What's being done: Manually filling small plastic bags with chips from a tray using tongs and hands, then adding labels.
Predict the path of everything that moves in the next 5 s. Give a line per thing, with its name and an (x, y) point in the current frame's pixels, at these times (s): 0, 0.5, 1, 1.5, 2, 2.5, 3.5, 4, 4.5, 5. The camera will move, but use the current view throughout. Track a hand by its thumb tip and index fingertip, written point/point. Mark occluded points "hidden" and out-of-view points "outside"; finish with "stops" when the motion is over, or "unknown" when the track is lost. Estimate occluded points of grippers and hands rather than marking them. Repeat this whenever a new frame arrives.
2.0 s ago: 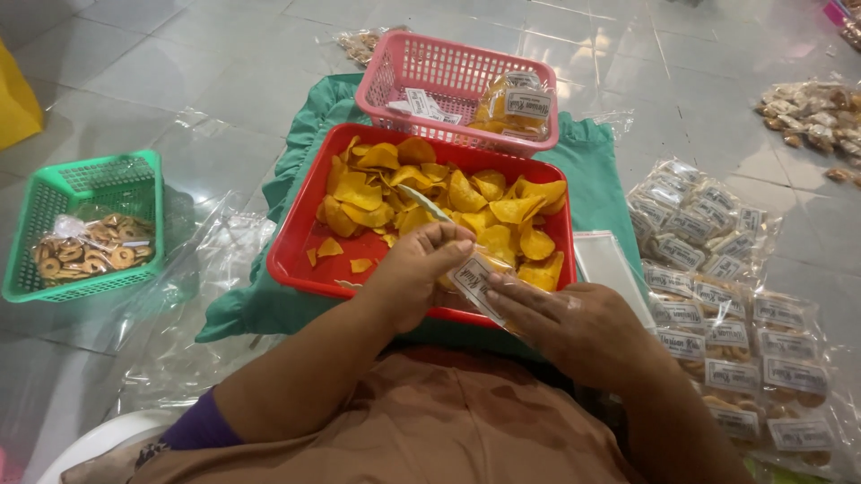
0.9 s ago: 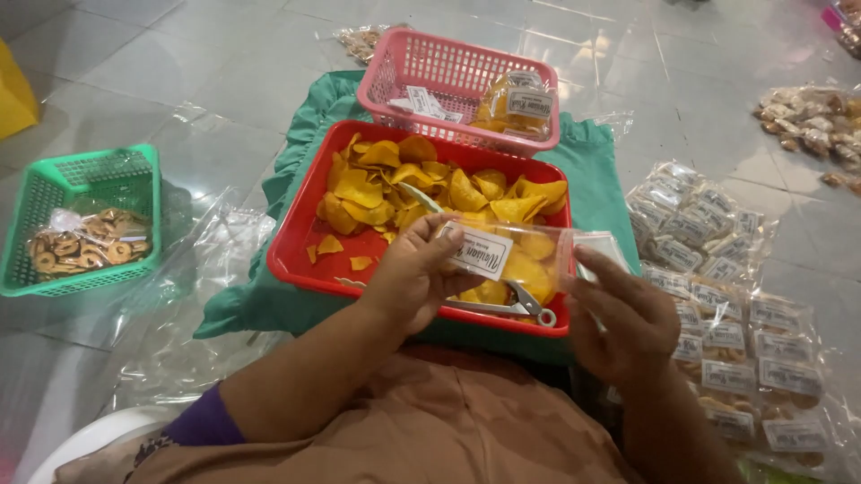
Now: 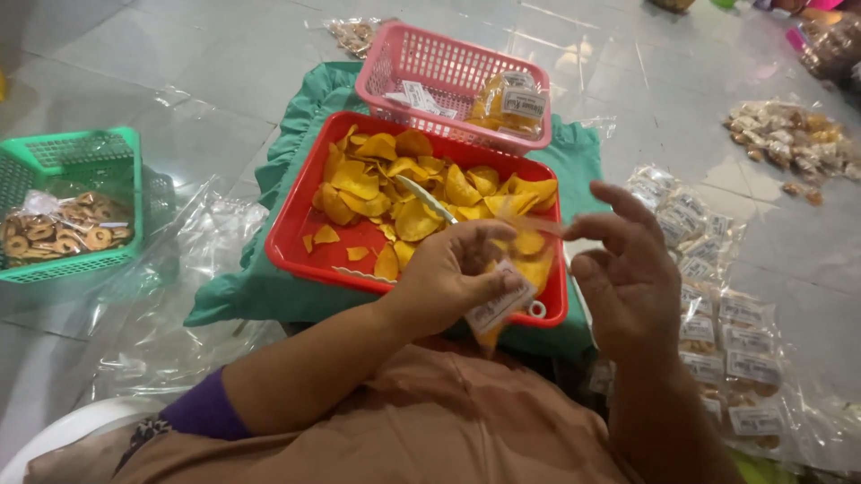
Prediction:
labeled small bag of chips: (509, 280) (491, 273) (494, 280) (504, 256) (510, 265) (512, 251) (507, 255) (524, 234) (564, 166) outside
left hand: (517, 288)/(514, 236) (514, 275)/(520, 247) (502, 287)/(513, 253) (490, 277)/(498, 237) (488, 276)/(496, 243) (494, 265)/(494, 241) (489, 228)/(472, 208) (494, 245)/(498, 211) (508, 223)/(508, 195) (527, 66)/(518, 68)
right hand: (567, 266)/(568, 229) (552, 267)/(559, 235) (601, 263)/(599, 209) (589, 266)/(538, 267) (591, 260)/(527, 262) (567, 250)/(504, 224) (542, 249)/(550, 233) (532, 244)/(536, 219) (550, 182)/(541, 183) (568, 58)/(564, 45)

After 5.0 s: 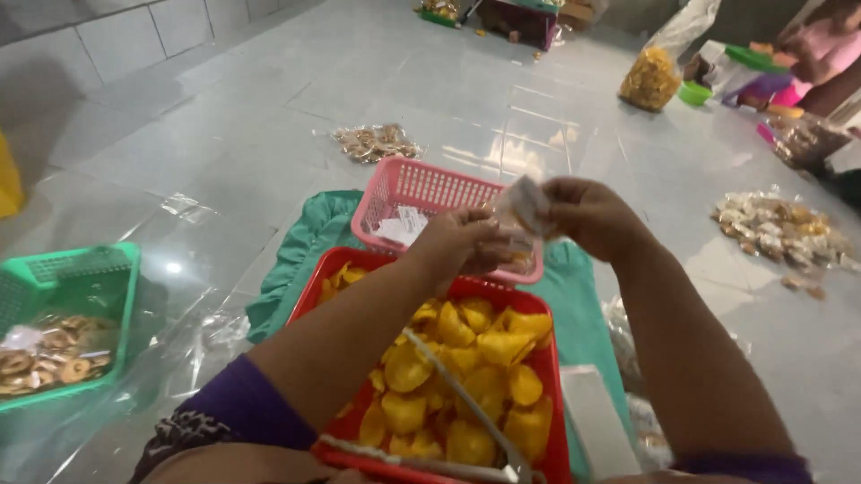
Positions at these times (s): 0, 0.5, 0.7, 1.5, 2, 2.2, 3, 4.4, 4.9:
labeled small bag of chips: (521, 208) (515, 194) (514, 209) (532, 215) (526, 229) (525, 214) (534, 191) (527, 217) (526, 234)
left hand: (498, 232)/(491, 225) (454, 262)/(456, 246) (444, 266)/(451, 249) (381, 387)/(403, 365) (466, 328)/(478, 319) (472, 223)/(474, 218) (521, 197)/(512, 180) (513, 214)/(503, 199) (485, 452)/(506, 429)
right hand: (540, 213)/(535, 199) (518, 201)/(524, 183) (518, 216)/(519, 204) (619, 359)/(610, 340) (539, 236)/(553, 211) (541, 219)/(546, 203) (551, 192)/(557, 177) (554, 221)/(559, 197) (621, 483)/(609, 443)

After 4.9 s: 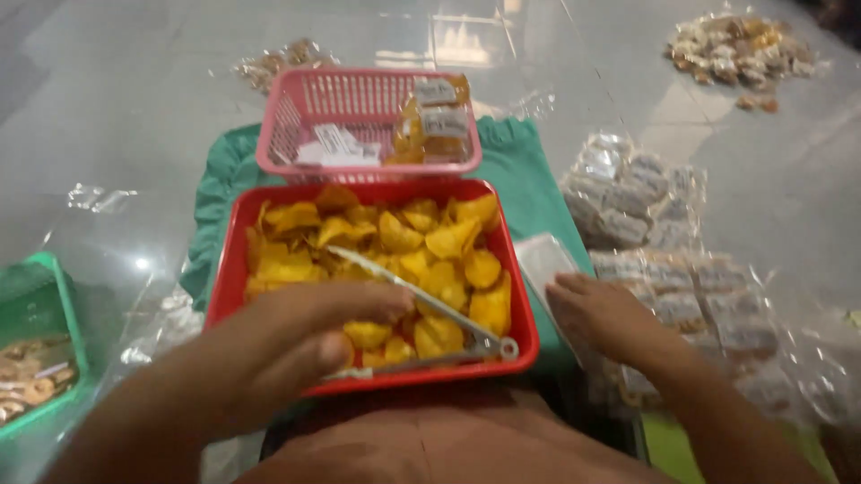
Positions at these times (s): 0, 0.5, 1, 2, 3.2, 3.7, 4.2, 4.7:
empty clear plastic bag: hidden hidden (463, 355) (501, 456) (299, 283) (286, 260) (263, 266) (272, 274)
metal tongs with pale green tips: (430, 323) (430, 323) (430, 323) (430, 323) (425, 329) (414, 309) (413, 283) (404, 306)
left hand: (343, 338)/(392, 308) (417, 465)/(458, 435) (454, 389)/(473, 345) (476, 480)/(455, 475) (293, 270)/(292, 280) (274, 253)/(282, 262) (241, 256)/(257, 263) (248, 264)/(273, 265)
right hand: (566, 323)/(551, 292) (569, 323)/(571, 318) (479, 429)/(469, 402) (533, 444)/(531, 439) (436, 358)/(437, 314) (423, 339)/(425, 301) (445, 307)/(445, 285) (422, 345)/(435, 332)

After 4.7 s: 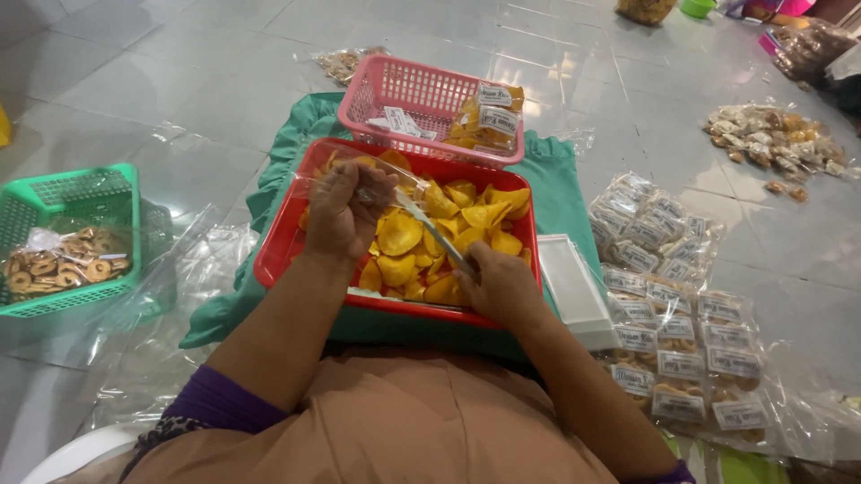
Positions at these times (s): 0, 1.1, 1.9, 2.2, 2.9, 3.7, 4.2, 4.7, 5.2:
empty clear plastic bag: (361, 179) (372, 191) (374, 186) (376, 185) (365, 184) (361, 182) (348, 184) stops
metal tongs with pale green tips: (441, 255) (484, 219) (624, 222) (625, 215) (579, 252) (589, 277) (480, 280) (447, 264) (501, 258)
left hand: (346, 166)/(364, 171) (359, 174)/(371, 179) (371, 183)/(377, 188) (369, 183)/(376, 189) (364, 182)/(372, 183) (358, 179)/(365, 180) (333, 176)/(336, 180) (334, 174)/(339, 175) (333, 175)/(341, 169)
right hand: (458, 274)/(471, 268) (495, 244)/(503, 237) (672, 272)/(616, 234) (640, 281)/(607, 220) (613, 278)/(631, 228) (633, 299)/(628, 255) (521, 280)/(508, 260) (496, 258)/(477, 244) (555, 267)/(547, 240)

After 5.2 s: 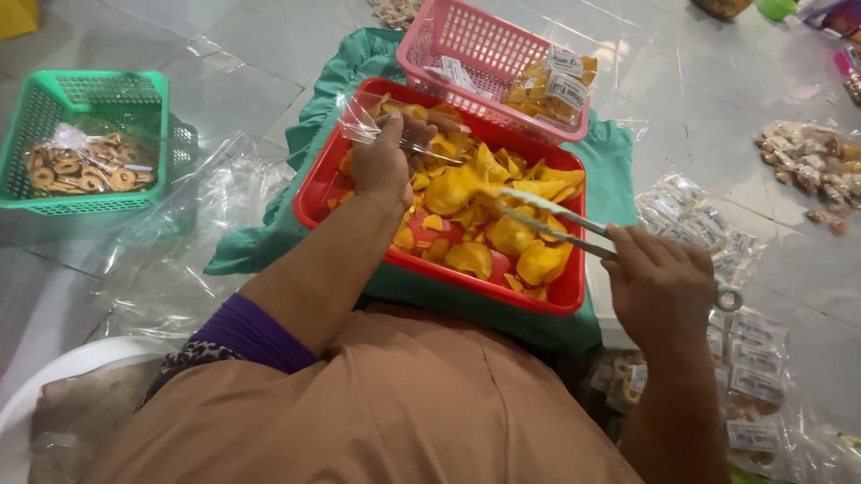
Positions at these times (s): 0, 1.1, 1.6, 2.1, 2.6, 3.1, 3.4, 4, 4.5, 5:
empty clear plastic bag: (401, 129) (416, 127) (424, 128) (426, 129) (426, 129) (423, 127) (424, 129) (408, 123) stops
metal tongs with pale green tips: (592, 237) (592, 245) (598, 269) (584, 249) (577, 271) (568, 258) (566, 276) (580, 258) (554, 218) (621, 190)
left hand: (392, 117)/(401, 112) (412, 122)/(423, 122) (418, 122)/(427, 124) (420, 123)/(429, 125) (420, 123)/(429, 125) (418, 121)/(424, 128) (419, 122)/(428, 125) (400, 114)/(411, 113) (392, 114)/(398, 117) (398, 116)/(406, 114)
right hand: (614, 256)/(614, 226) (608, 250)/(605, 228) (619, 285)/(625, 254) (611, 264)/(605, 242) (603, 283)/(593, 267) (597, 278)/(587, 256) (579, 295)/(572, 266) (587, 273)/(597, 229) (567, 217)/(558, 201) (628, 192)/(634, 191)

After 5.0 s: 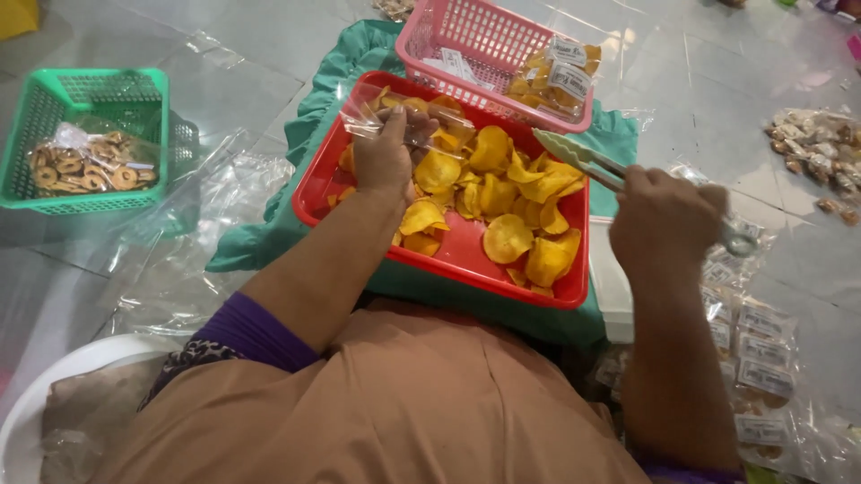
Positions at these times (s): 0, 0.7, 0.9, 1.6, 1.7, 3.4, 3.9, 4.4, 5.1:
metal tongs with pale green tips: (626, 181) (676, 237) (603, 226) (650, 189) (648, 178) (471, 97) (457, 110) (609, 165) (567, 182)
pile of yellow chips: (484, 191) (479, 209) (475, 205) (458, 201) (458, 201) (462, 194) (463, 200) (504, 206) (504, 206)
right hand: (633, 183)/(639, 183) (692, 233)/(690, 223) (606, 241)/(602, 214) (650, 205)/(664, 181) (641, 194)/(656, 163) (466, 92)/(468, 78) (462, 99)/(467, 97) (633, 205)/(641, 165) (589, 224)/(596, 185)

